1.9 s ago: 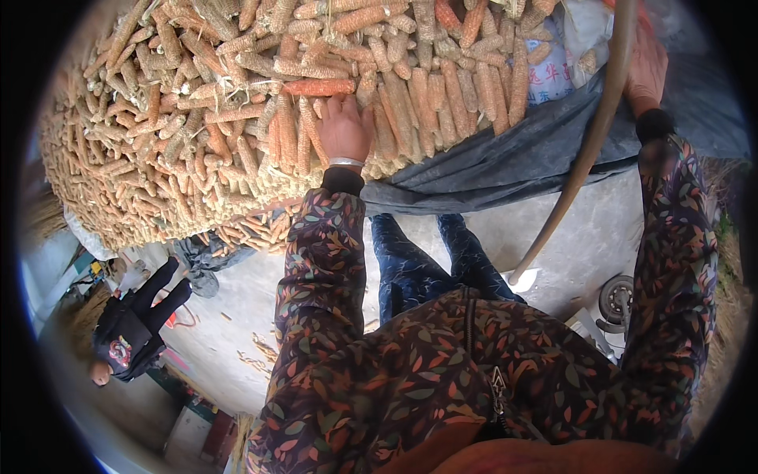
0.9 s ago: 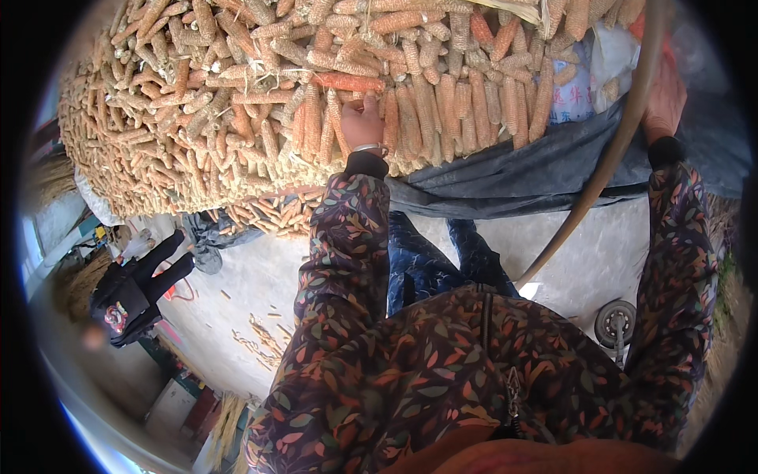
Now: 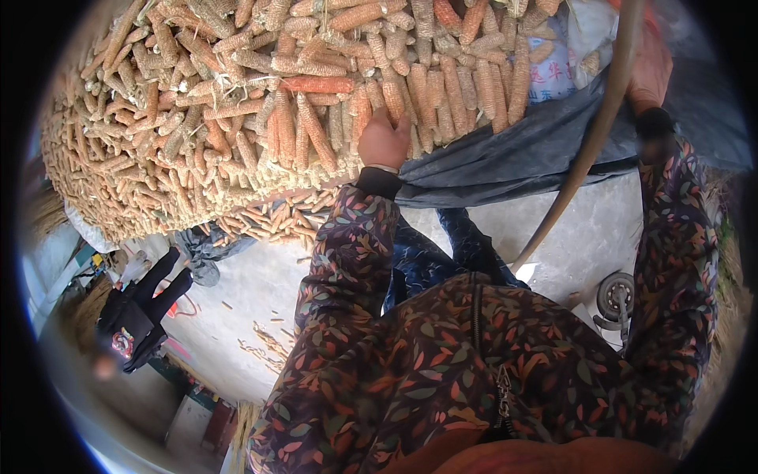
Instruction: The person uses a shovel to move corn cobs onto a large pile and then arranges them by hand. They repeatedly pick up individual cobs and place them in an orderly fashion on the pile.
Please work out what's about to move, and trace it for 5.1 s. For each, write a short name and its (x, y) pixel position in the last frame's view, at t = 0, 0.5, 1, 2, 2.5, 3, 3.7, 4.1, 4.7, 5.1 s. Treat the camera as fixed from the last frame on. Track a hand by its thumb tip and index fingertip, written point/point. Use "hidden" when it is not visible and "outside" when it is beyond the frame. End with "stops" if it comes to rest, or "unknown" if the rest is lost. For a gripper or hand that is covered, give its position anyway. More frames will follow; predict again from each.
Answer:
red corn cob: (317, 84) (317, 84) (317, 84) (317, 88) (425, 105) (421, 81) (421, 88) stops
long orange corn cob: (316, 133) (316, 133) (316, 133) (316, 133) (316, 133) (316, 133) (354, 188) (360, 190) (369, 194) (418, 177)
tan corn cob: (393, 101) (407, 90) (399, 85) hidden hidden hidden hidden hidden hidden hidden
left hand: (407, 115)/(389, 121) (420, 101)/(404, 104) (409, 92)/(398, 86) (343, 88)/(340, 96) (447, 137)/(434, 133) (436, 111)/(421, 109) (376, 187)/(366, 185) (377, 173)/(380, 170) (384, 194)/(388, 195) (433, 204)/(423, 188)
right hand: (619, 34)/(634, 17) (618, 38)/(632, 14) (619, 40)/(627, 15) (623, 43)/(637, 21) (623, 42)/(632, 16) (624, 42)/(632, 18) (631, 38)/(643, 26) (647, 44)/(659, 36) (631, 38)/(641, 32) (626, 43)/(636, 21)

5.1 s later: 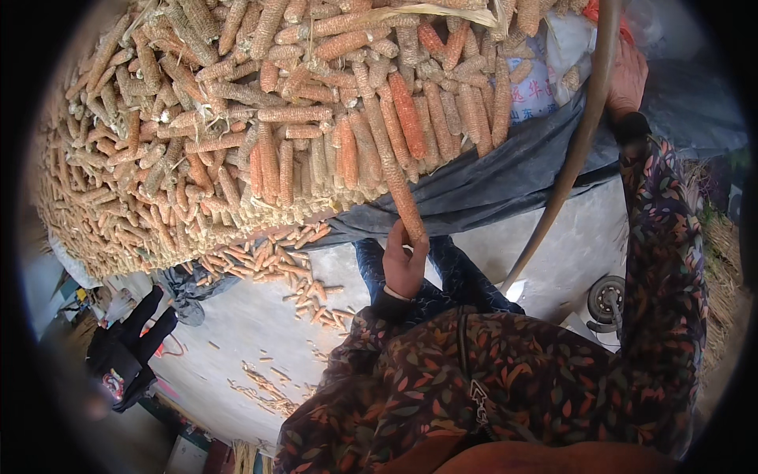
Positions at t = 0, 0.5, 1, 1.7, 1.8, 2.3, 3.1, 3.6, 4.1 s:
long orange corn cob: (405, 209) (403, 77) (379, 135) stops
corn cob with pale husk strip: (355, 23) (355, 23) (355, 23) outside hidden hidden hidden hidden hidden
left hand: (421, 235)/(410, 219) (443, 131)/(411, 109) outside outside unknown
right hand: (600, 53)/(609, 29) (594, 52)/(598, 27) (588, 50)/(593, 26) (586, 50)/(591, 27) (590, 52)/(595, 29) (587, 50)/(594, 26) (590, 49)/(598, 25) (596, 52)/(604, 28) (599, 52)/(605, 29)

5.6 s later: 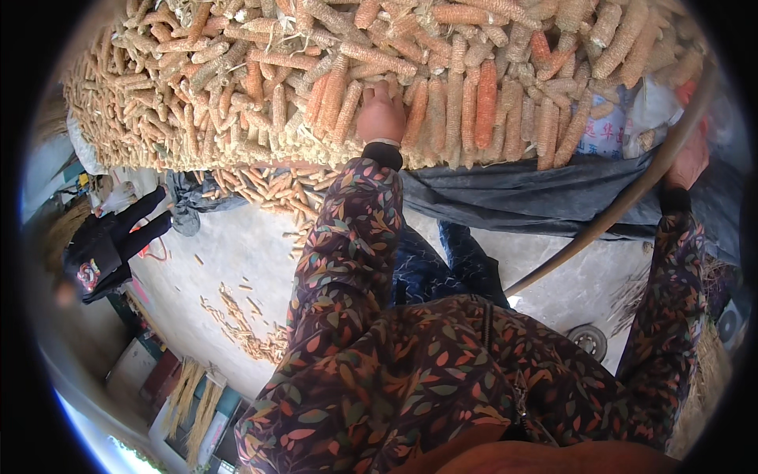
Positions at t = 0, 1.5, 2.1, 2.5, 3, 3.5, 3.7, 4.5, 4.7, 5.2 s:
short pale orange corn cob: (347, 111) (344, 102) (344, 108) (348, 107) (411, 99) (407, 110) stops
left hand: (403, 100)/(383, 86) (365, 111)/(373, 94) (349, 132)/(339, 116) (352, 128)/(337, 111) (413, 112)/(402, 97) (366, 127)/(356, 116) (366, 118)/(351, 109) (354, 118)/(342, 114) (364, 97)/(348, 81) (372, 109)/(346, 102)

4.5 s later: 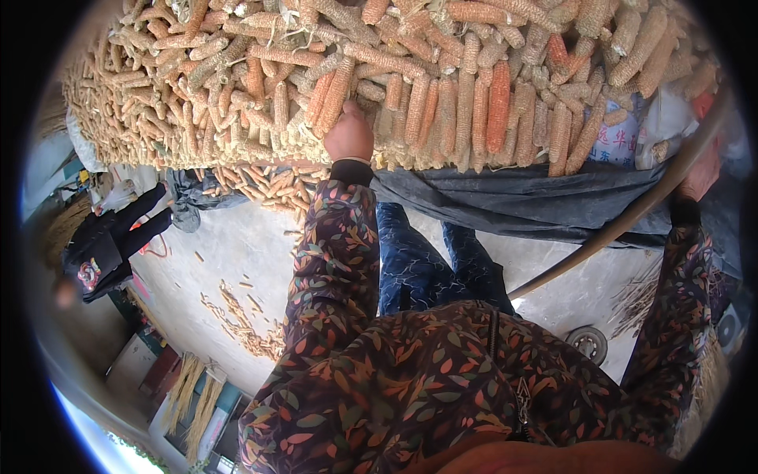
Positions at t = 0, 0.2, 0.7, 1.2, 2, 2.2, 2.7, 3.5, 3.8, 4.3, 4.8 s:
left hand: (362, 117)/(349, 112) (374, 96)/(357, 79) (380, 107)/(354, 99) (379, 102)/(362, 110) (376, 82)/(372, 92) (374, 107)/(366, 109) (378, 128)/(366, 117) (373, 115)/(359, 105) (373, 108)/(360, 103) (390, 84)/(369, 79) (374, 70)/(348, 69)

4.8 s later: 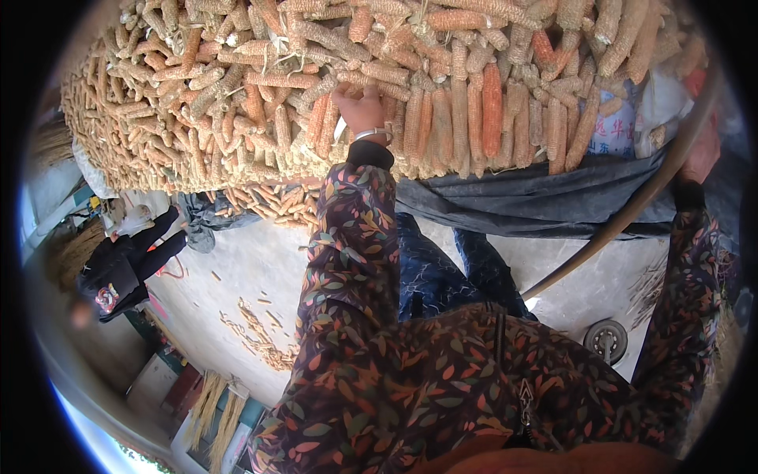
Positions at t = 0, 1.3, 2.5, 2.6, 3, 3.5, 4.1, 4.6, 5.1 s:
pale beige corn cob: hidden hidden hidden hidden hidden hidden hidden (344, 42) (355, 94)
left hand: (372, 83)/(347, 84) (390, 115)/(382, 107) (404, 104)/(386, 97) (412, 118)/(401, 108) (355, 115)/(333, 105) (355, 127)/(330, 116) (338, 99)/(314, 90) (349, 29)/(334, 41) (367, 109)/(349, 114)

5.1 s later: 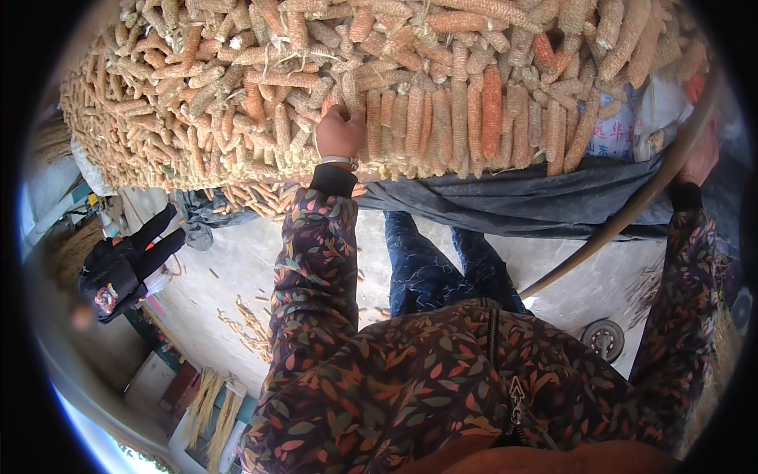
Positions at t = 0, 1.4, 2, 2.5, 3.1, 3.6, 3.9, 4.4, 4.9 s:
pale beige corn cob: (352, 95) (366, 105) stops
thick peach corn cob: hidden (407, 87) (451, 117) (460, 107) (466, 106) (470, 112) stops
light orange corn cob: hidden hidden hidden hidden hidden (400, 55) (387, 58) (380, 113) (376, 98)
left hand: (364, 110)/(345, 115) (403, 116)/(385, 105) (459, 158)/(441, 153) (480, 147)/(459, 147) (480, 145)/(465, 142) (447, 93)/(439, 86) (398, 71)/(397, 53) (390, 136)/(374, 138) (388, 109)/(373, 109)

